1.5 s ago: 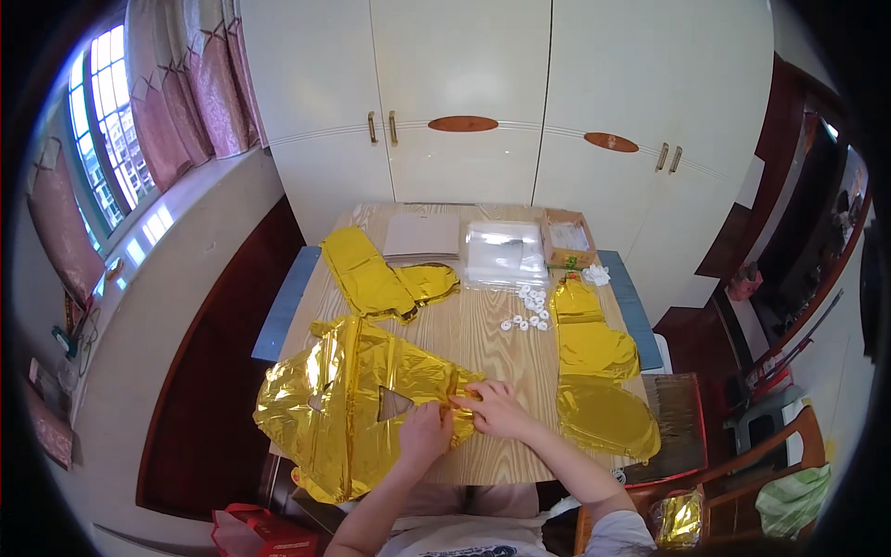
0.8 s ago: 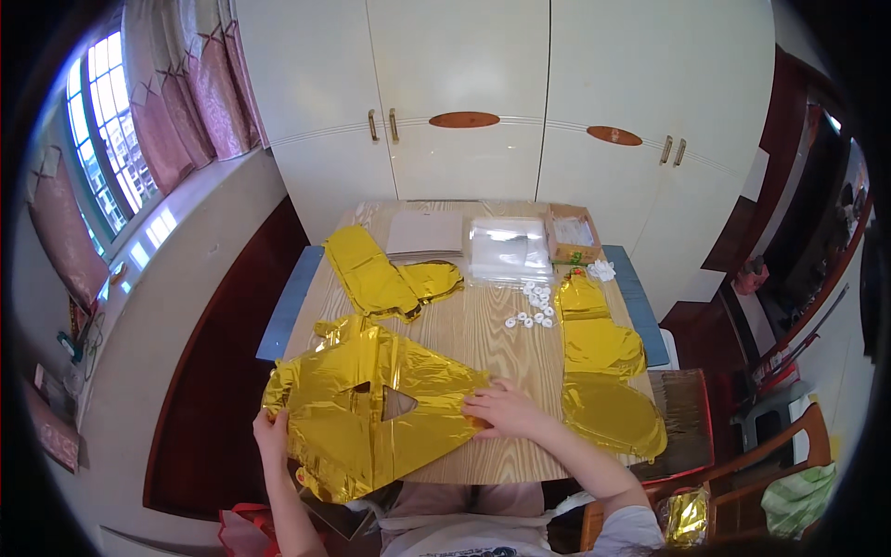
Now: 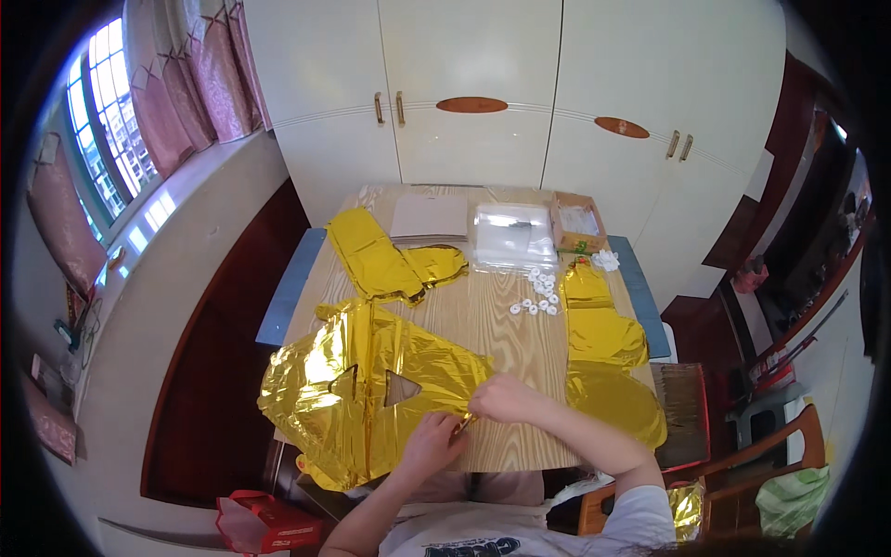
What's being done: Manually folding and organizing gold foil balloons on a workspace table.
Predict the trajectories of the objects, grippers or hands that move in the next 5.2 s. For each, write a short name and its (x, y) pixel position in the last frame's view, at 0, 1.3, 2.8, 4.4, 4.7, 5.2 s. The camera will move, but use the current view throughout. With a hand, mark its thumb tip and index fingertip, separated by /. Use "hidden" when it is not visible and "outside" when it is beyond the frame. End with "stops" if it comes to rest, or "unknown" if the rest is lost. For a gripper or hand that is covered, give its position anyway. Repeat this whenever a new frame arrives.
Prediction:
gold foil letter A balloon: (425, 387) (391, 365) (319, 392) hidden hidden hidden
gold foil letter A balloon: hidden (446, 390) (426, 383) (325, 391) (315, 392) (315, 392)
left hand: (467, 436)/(460, 422) (372, 389)/(367, 394) (467, 419)/(461, 413) (284, 395)/(269, 387) (450, 434)/(443, 420) (458, 434)/(451, 427)
right hand: (481, 412)/(485, 408) (484, 386)/(490, 376) (481, 407)/(483, 404) (482, 419)/(480, 413) stops

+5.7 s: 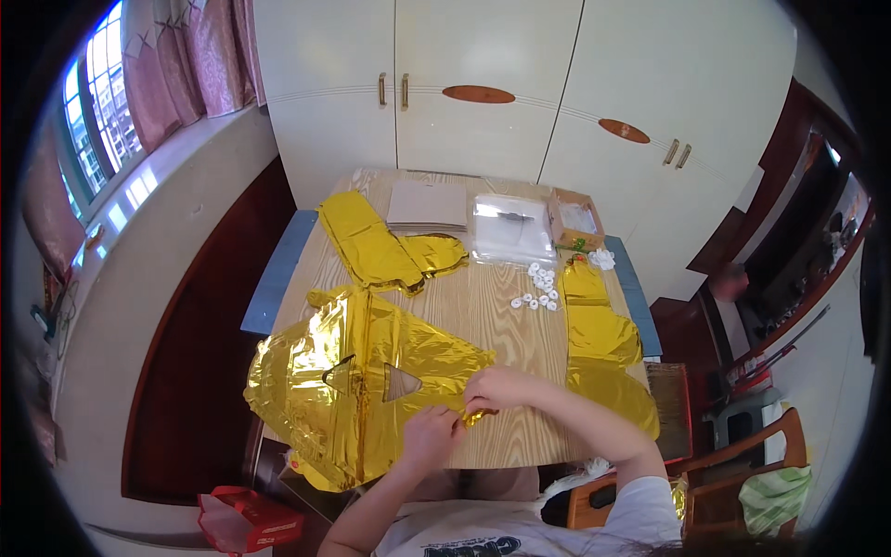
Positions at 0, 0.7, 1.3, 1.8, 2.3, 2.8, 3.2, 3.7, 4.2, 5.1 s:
gold foil letter A balloon: (425, 376) (424, 375) (424, 376) (426, 375) (424, 375) (428, 374) (432, 373) (364, 368) (304, 387) (322, 383)
left hand: (460, 423)/(455, 424) (465, 419)/(457, 422) (451, 416)/(443, 412) (461, 410)/(454, 407) (460, 410)/(452, 409) (447, 401)/(442, 399) (427, 393)/(423, 390) (325, 388)/(322, 389) (262, 401)/(250, 399) (466, 395)/(458, 394)
right hand: (472, 409)/(471, 403) (479, 406)/(480, 394) (474, 389)/(470, 387) (474, 393)/(470, 388) (473, 401)/(471, 389) (481, 406)/(478, 399) (481, 404)/(478, 399) (480, 403)/(476, 400) (478, 397)/(473, 394) (474, 396)/(473, 377)

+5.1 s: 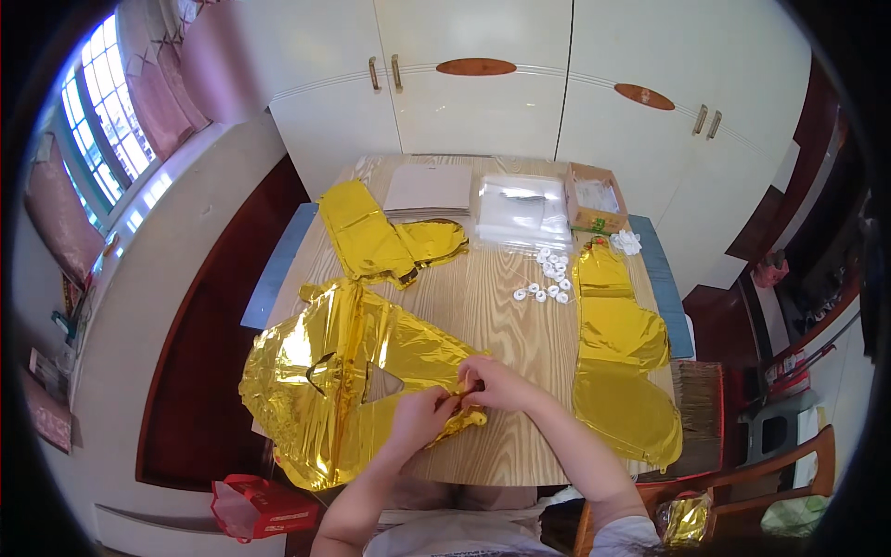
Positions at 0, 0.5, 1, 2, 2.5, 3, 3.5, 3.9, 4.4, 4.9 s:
gold foil letter A balloon: (411, 373) (417, 374) (386, 371) (271, 390) (271, 390) hidden hidden hidden hidden hidden
gold foil letter A balloon: hidden hidden hidden (408, 373) (344, 375) (302, 382) stops
left hand: (453, 400)/(447, 398) (429, 388)/(425, 392) (372, 374)/(367, 379) (452, 407)/(439, 405) (309, 376)/(301, 380) (367, 420)/(358, 401) (461, 425)/(455, 411) (449, 417)/(445, 413) (451, 417)/(436, 418) (438, 399)/(428, 408)
right hand: (463, 400)/(463, 379) (467, 406)/(458, 395) (462, 402)/(464, 395) (464, 397)/(460, 383) (460, 395)/(466, 358) (487, 425)/(465, 398) (475, 403)/(471, 402) (473, 404)/(466, 389) (468, 403)/(466, 390) (475, 404)/(478, 393)

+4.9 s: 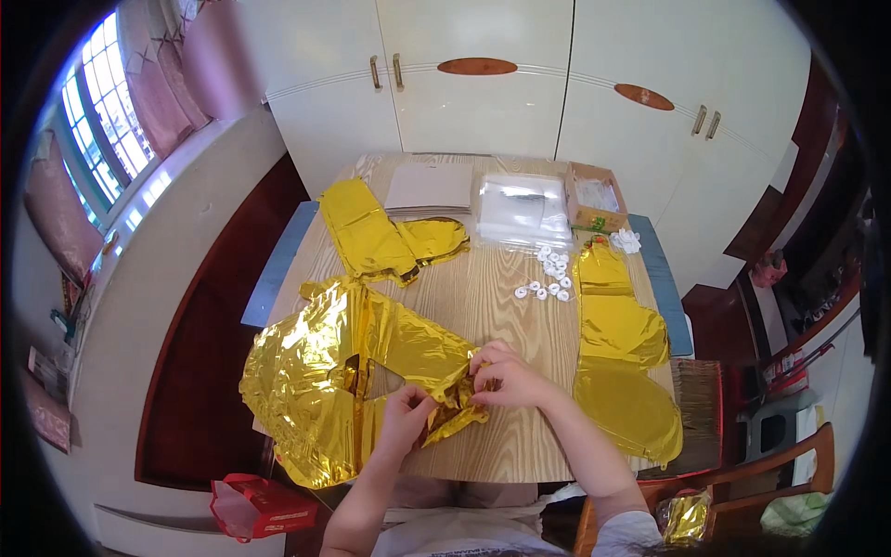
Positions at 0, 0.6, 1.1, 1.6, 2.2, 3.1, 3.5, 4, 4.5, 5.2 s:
gold foil letter A balloon: (415, 370) (399, 371) (305, 380) (300, 383) (300, 383) hidden hidden hidden hidden hidden
gold foil letter A balloon: hidden hidden (419, 383) (414, 373) (417, 369) (318, 382) (305, 381) stops
left hand: (440, 396)/(430, 405) (391, 381)/(381, 389) (255, 385)/(252, 395) (451, 409)/(441, 393) (437, 388)/(430, 386) (264, 380)/(262, 382) (376, 397)/(361, 378) (464, 401)/(454, 392) (458, 396)/(447, 393) (391, 378)/(385, 380)
right hand: (476, 401)/(480, 390) (480, 399)/(479, 392) (477, 393)/(474, 388) (476, 395)/(474, 389) (479, 401)/(470, 397) (478, 401)/(470, 392) (470, 393)/(469, 359) (470, 394)/(465, 365) (469, 393)/(469, 373) (477, 392)/(466, 387)

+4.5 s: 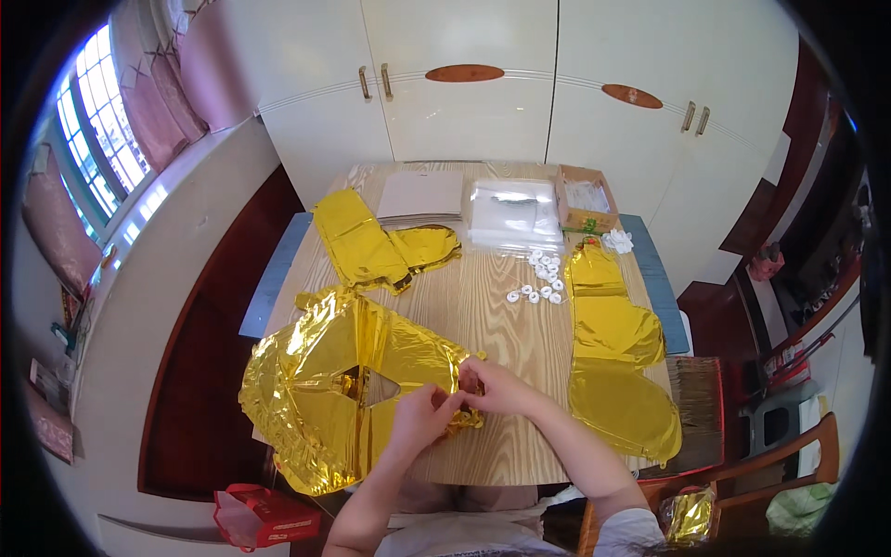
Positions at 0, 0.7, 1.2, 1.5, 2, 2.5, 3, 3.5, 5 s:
gold foil letter A balloon: (411, 379) (404, 380) (334, 385) (302, 387) (296, 393) (296, 393) hidden hidden hidden
gold foil letter A balloon: hidden hidden (419, 387) (419, 387) (413, 376) (406, 373) (326, 388) (307, 388) hidden
gold foil letter A balloon: hidden hidden hidden hidden hidden hidden (422, 388) (410, 385) (302, 393)
left hand: (454, 401)/(442, 398) (387, 384)/(381, 387) (292, 377)/(287, 382) (253, 386)/(247, 390) (429, 423)/(404, 392) (417, 391)/(409, 368) (287, 386)/(281, 371) (296, 386)/(283, 365) (408, 416)/(392, 396)
right hand: (464, 397)/(463, 378) (472, 396)/(462, 392) (475, 397)/(472, 393) (475, 396)/(474, 396) (470, 385)/(453, 381) (456, 406)/(444, 376) (466, 408)/(455, 403) (461, 399)/(455, 394) (463, 387)/(458, 381)

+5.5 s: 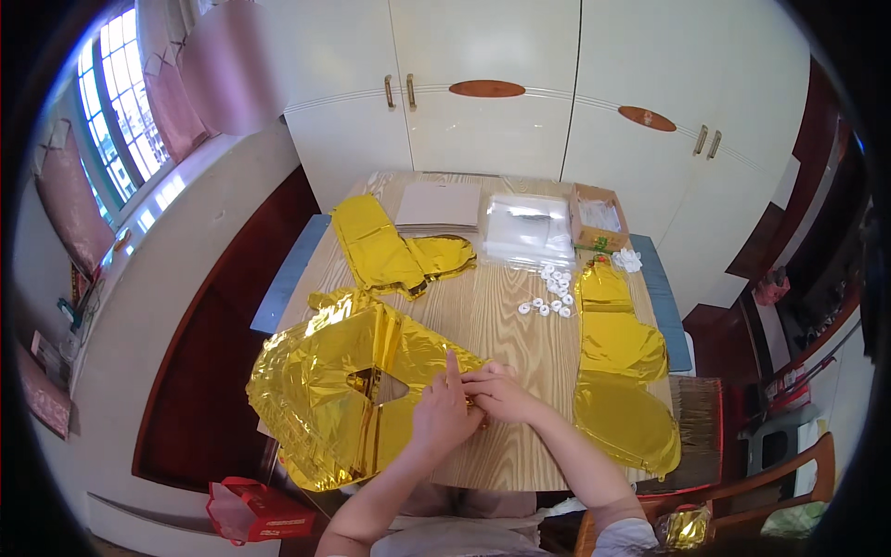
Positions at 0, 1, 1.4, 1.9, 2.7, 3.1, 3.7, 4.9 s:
gold foil letter A balloon: (415, 383) (347, 387) (315, 388) stops
gold foil letter A balloon: hidden (441, 390) (425, 388) (417, 379) (419, 374) stops
left hand: (479, 409)/(443, 353) (310, 381)/(306, 379) (275, 390)/(259, 375) (468, 397)/(463, 384) (451, 390)/(456, 394) (458, 385)/(460, 389) (458, 382)/(456, 386) (449, 378)/(443, 387)
right hand: (476, 398)/(456, 390) (476, 391)/(467, 361) (472, 389)/(479, 363) (474, 396)/(475, 392) (474, 391)/(482, 387) (470, 396)/(475, 387) (471, 394)/(482, 389) (468, 398)/(480, 395)

